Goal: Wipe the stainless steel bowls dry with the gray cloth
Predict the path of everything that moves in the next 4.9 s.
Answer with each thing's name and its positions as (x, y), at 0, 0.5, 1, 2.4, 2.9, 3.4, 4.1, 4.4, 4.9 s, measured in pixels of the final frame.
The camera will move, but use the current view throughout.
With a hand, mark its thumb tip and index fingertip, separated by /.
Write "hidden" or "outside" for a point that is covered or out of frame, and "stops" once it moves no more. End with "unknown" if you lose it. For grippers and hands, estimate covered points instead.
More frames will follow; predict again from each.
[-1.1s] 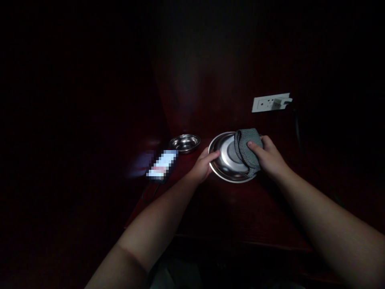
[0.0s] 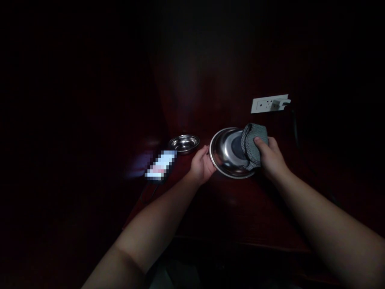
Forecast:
left hand: (207, 145)/(219, 146) (219, 153)/(221, 148) (218, 152)/(220, 149) (217, 151)/(221, 149) (217, 152)/(221, 149) (217, 150)/(221, 148) (222, 156)/(223, 150) (220, 154)/(221, 149) (217, 150)/(220, 146)
right hand: (255, 138)/(257, 139) (252, 138)/(257, 139) (252, 140)/(257, 140) (252, 141)/(253, 139) (250, 140)/(252, 139) (250, 141)/(250, 138) (253, 138)/(254, 138) (252, 139)/(252, 139) (247, 142)/(245, 140)

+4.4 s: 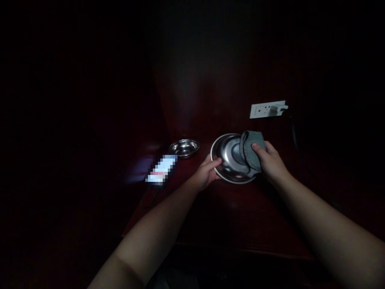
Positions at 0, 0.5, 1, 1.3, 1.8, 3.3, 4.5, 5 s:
gray cloth: (251, 151) (247, 154) (247, 155) (247, 155) (246, 156) (245, 160) (251, 154) (249, 154)
left hand: (221, 159)/(222, 154) (218, 155)/(220, 151) (217, 155)/(219, 151) (215, 155)/(216, 148) (215, 154)/(212, 146) (222, 156)/(215, 146) (213, 152)/(217, 147) (228, 166)/(222, 153)
right hand: (252, 144)/(252, 144) (248, 147)/(246, 145) (246, 148)/(243, 147) (246, 148)/(243, 147) (245, 148)/(243, 146) (239, 155)/(240, 147) (245, 149)/(249, 142) (243, 150)/(249, 142)

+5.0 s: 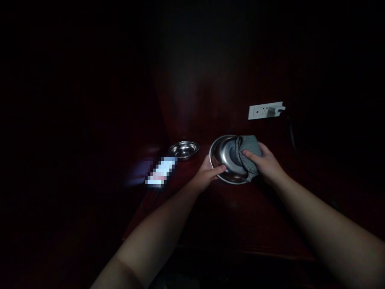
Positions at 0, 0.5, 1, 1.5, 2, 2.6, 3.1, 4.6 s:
right hand: (242, 152)/(248, 144) (240, 153)/(246, 144) (253, 145)/(247, 144) (247, 147)/(246, 143) (256, 143)/(249, 143) (257, 142)/(249, 143) (253, 145)/(249, 144) unknown

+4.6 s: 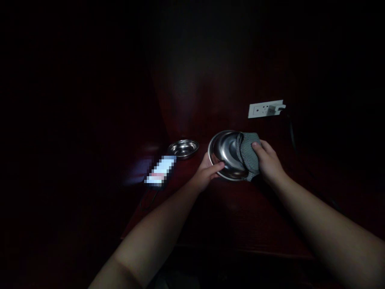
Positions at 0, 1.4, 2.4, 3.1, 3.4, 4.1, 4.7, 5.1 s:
stainless steel bowl: (231, 156) (230, 159) (230, 160) (230, 165) (231, 156) (232, 155) (231, 158) (231, 159)
left hand: (225, 165)/(220, 152) (220, 158)/(218, 149) (216, 155)/(216, 149) (214, 153)/(217, 150) (205, 148)/(216, 149) (220, 159)/(222, 155) (217, 156)/(218, 155) (218, 156)/(218, 155)

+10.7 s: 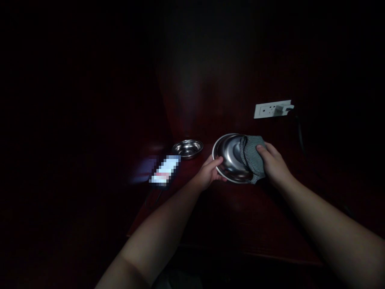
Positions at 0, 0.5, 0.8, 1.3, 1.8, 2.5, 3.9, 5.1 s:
gray cloth: (253, 157) (253, 159) (256, 155) (252, 158) (251, 160) (257, 154) (260, 152) (254, 157)
left hand: (223, 159)/(224, 157) (222, 159)/(221, 158) (221, 159)/(224, 157) (225, 159)/(223, 157) (222, 157)/(222, 156) (232, 169)/(228, 156) (234, 173)/(230, 159) (231, 167)/(225, 156)
right hand: (257, 146)/(254, 144) (254, 147)/(251, 146) (261, 145)/(257, 144) (255, 146)/(252, 145) (253, 148)/(249, 147) (259, 146)/(256, 146) (266, 143)/(264, 144) (257, 146)/(254, 146)

